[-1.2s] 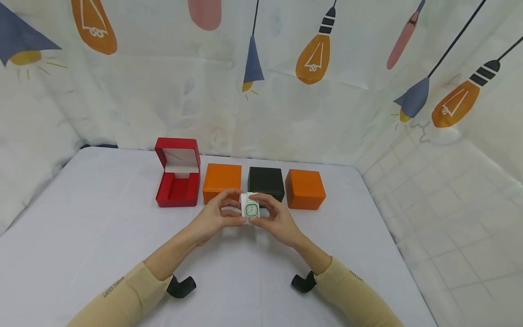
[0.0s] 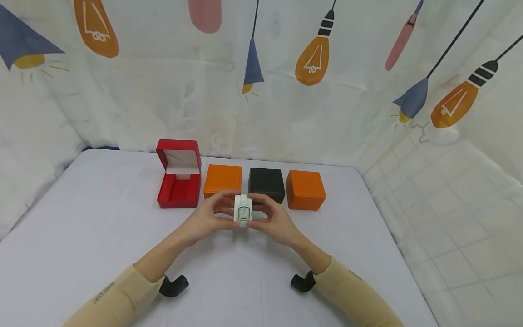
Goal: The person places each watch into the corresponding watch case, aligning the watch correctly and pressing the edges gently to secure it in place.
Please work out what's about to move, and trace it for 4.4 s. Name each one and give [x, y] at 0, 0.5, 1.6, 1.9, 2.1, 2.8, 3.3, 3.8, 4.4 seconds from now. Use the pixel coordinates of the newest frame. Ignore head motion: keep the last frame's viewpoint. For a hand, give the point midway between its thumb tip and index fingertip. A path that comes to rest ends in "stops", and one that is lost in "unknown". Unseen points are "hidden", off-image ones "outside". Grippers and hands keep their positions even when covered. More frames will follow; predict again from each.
pale green watch on white cushion: [243, 211] [238, 210] [201, 196] [189, 190] [184, 187] [181, 185] stops
left hand: [230, 210] [224, 209] [184, 195] [175, 189] [169, 185] [165, 181] [165, 183] stops
right hand: [239, 212] [237, 211] [238, 220] [239, 220] [238, 221] [238, 222] [237, 224] stops

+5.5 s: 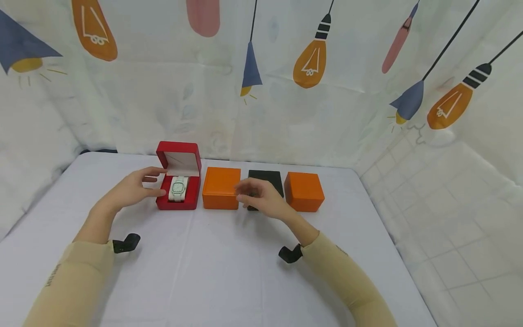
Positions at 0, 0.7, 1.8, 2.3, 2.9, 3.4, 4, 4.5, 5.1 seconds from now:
left hand: [155, 181] [144, 143] [155, 143] [155, 145] [154, 151] [155, 157] [154, 161] [154, 166] [153, 168]
right hand: [227, 195] [203, 163] [179, 146] [179, 149] [177, 154] [176, 159] [174, 162] [174, 167] [174, 169]

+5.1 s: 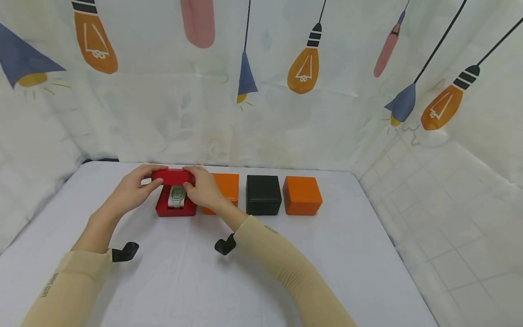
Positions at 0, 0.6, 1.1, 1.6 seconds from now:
left hand: [152, 174] [153, 180] [154, 182] [154, 187]
right hand: [173, 175] [171, 180] [171, 181] [172, 189]

